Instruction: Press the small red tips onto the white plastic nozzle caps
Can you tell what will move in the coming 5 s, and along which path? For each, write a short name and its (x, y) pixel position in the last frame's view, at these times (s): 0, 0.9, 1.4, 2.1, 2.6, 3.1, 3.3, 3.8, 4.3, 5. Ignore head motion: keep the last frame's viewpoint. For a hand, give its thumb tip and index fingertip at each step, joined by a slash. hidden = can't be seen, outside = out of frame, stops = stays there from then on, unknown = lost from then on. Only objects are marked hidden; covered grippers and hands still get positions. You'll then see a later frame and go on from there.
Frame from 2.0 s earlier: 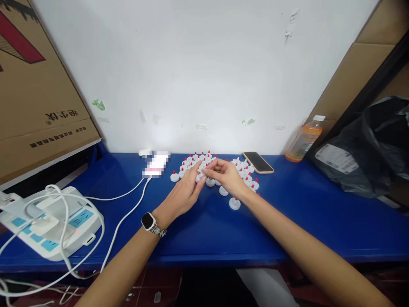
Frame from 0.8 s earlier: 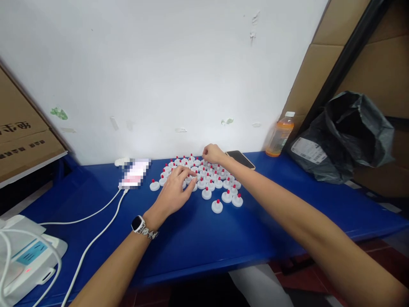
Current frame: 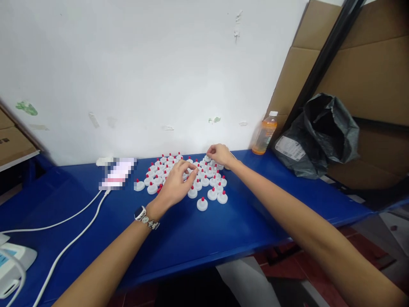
white nozzle cap: (208, 159) (143, 187) (143, 187) (152, 188) (156, 192) (158, 191) (158, 190) (178, 199) (184, 191) hidden
white nozzle cap: hidden hidden hidden hidden hidden hidden hidden hidden (204, 163) (154, 181)
small red tip: hidden hidden (158, 191) (157, 182) (159, 184) hidden hidden hidden hidden hidden
left hand: (197, 170)/(197, 172) (149, 188)/(151, 187) (148, 188)/(150, 187) (156, 191)/(159, 185) (162, 196)/(166, 190) (165, 197)/(164, 175) (166, 196)/(165, 171) (162, 190)/(169, 183) (193, 166)/(195, 168) (159, 182)/(162, 180)
right hand: (209, 155)/(208, 155) (157, 195)/(159, 195) (162, 197)/(163, 195) (158, 183)/(159, 186) (157, 185)/(166, 185) (155, 186)/(168, 185) (153, 187)/(169, 185) (178, 193)/(178, 195) (202, 157)/(203, 157) (165, 172)/(164, 172)

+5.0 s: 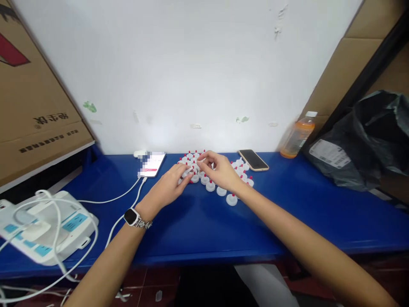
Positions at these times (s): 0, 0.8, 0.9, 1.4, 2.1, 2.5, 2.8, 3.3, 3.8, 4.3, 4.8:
white nozzle cap: (187, 172) (182, 178) (182, 177) (186, 179) (190, 182) (191, 183) (194, 180) (198, 184) (213, 185) stops
white nozzle cap: hidden hidden hidden hidden hidden hidden hidden hidden (238, 162) (237, 157) (184, 177)
small red tip: hidden (192, 181) (193, 180) (194, 173) (193, 175) hidden hidden hidden hidden hidden hidden
left hand: (192, 174)/(193, 172) (188, 179)/(187, 183) (189, 179)/(188, 182) (193, 181)/(191, 185) (196, 184)/(198, 181) (197, 187)/(201, 176) (199, 185)/(197, 165) (187, 173)/(192, 173) (227, 162)/(227, 165) (231, 162)/(231, 159) (193, 178)/(193, 174)
right hand: (198, 165)/(196, 165) (193, 182)/(196, 181) (195, 180)/(198, 180) (196, 174)/(196, 174) (193, 175)/(198, 176) (192, 176)/(202, 178) (195, 175)/(205, 177) (198, 179)/(198, 179) (239, 156)/(238, 157) (240, 154)/(238, 156) (198, 170)/(198, 172)

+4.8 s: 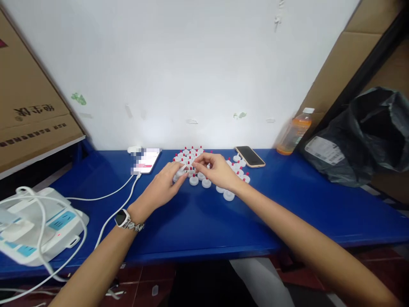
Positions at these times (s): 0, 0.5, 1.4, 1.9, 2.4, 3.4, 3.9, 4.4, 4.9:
white nozzle cap: (180, 174) (172, 176) (174, 176) (181, 180) (181, 175) (192, 183) (198, 180) hidden hidden
white nozzle cap: hidden hidden hidden hidden hidden hidden hidden (237, 156) (190, 166)
left hand: (189, 174)/(189, 171) (179, 178)/(178, 180) (181, 180)/(180, 182) (189, 184)/(189, 180) (187, 180)/(187, 165) (187, 190)/(180, 193) (192, 184)/(184, 188) (227, 155)/(219, 163) (196, 170)/(197, 165)
right hand: (194, 166)/(194, 168) (182, 176)/(185, 177) (186, 176)/(187, 177) (184, 173)/(186, 175) (185, 169)/(187, 175) (194, 179)/(193, 181) (219, 156)/(218, 158) (239, 153)/(237, 154) (198, 161)/(195, 162)

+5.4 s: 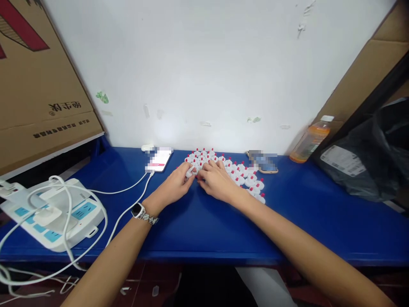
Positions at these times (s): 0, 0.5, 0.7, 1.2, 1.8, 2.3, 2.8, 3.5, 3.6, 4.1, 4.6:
white nozzle cap: (190, 172) (201, 179) (202, 178) (204, 177) (204, 179) (207, 176) (209, 184) hidden hidden hidden hidden
white nozzle cap: hidden hidden hidden hidden hidden hidden hidden (254, 161) (254, 161) (231, 166) (191, 176)
left hand: (195, 175)/(194, 175) (209, 184)/(213, 171) (209, 184)/(212, 169) (209, 183)/(207, 159) (210, 185)/(209, 162) (202, 175)/(200, 157) (201, 170)/(203, 172) (258, 161)/(256, 164) (257, 161)/(257, 161) (237, 169)/(235, 164) (197, 179)/(192, 181)
right hand: (200, 179)/(201, 180) (205, 173)/(204, 176) (208, 169)/(209, 172) (209, 166)/(210, 176) (207, 172)/(212, 178) (209, 173)/(213, 174) (210, 178)/(209, 175) (256, 162)/(254, 161) (256, 161)/(255, 162) (239, 159)/(237, 161) (197, 175)/(199, 175)

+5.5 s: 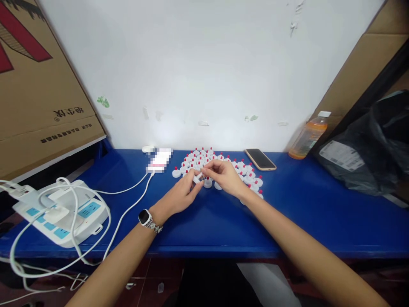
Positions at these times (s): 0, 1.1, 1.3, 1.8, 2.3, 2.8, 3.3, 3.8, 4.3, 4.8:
pile of red-tipped white caps: (221, 169) (221, 169) (221, 169) (220, 170) (215, 162) (213, 156) stops
left hand: (204, 182)/(203, 182) (185, 167)/(183, 162) (194, 176)/(188, 165) (213, 189)/(190, 154) (219, 181)/(201, 151) (219, 171)/(202, 148) (218, 178)/(203, 154) (216, 171)/(209, 153) (210, 172)/(211, 162) (212, 169)/(213, 171)
right hand: (201, 170)/(203, 173) (196, 174)/(197, 175) (199, 174)/(200, 170) (232, 201)/(240, 165) (218, 179)/(225, 154) (216, 166)/(224, 149) (223, 176)/(228, 155) (221, 171)/(218, 155) (222, 172)/(221, 156) (217, 174)/(214, 168)

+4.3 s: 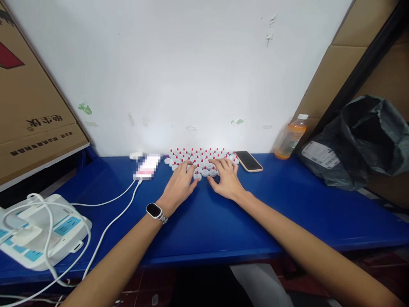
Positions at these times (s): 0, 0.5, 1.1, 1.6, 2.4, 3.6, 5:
white nozzle cap: hidden hidden hidden hidden (220, 171) (213, 182) (204, 175)
left hand: (198, 178)/(198, 168) (200, 175)/(200, 177) (205, 178)/(202, 185) (209, 173)/(208, 182) (210, 180)/(212, 181) (202, 178)/(203, 180) (198, 171)/(197, 178)
right hand: (209, 177)/(208, 161) (204, 180)/(201, 173) (205, 178)/(206, 178) (210, 173)/(209, 177) (215, 171)/(216, 171) (213, 168)/(215, 168) (204, 181)/(201, 171)

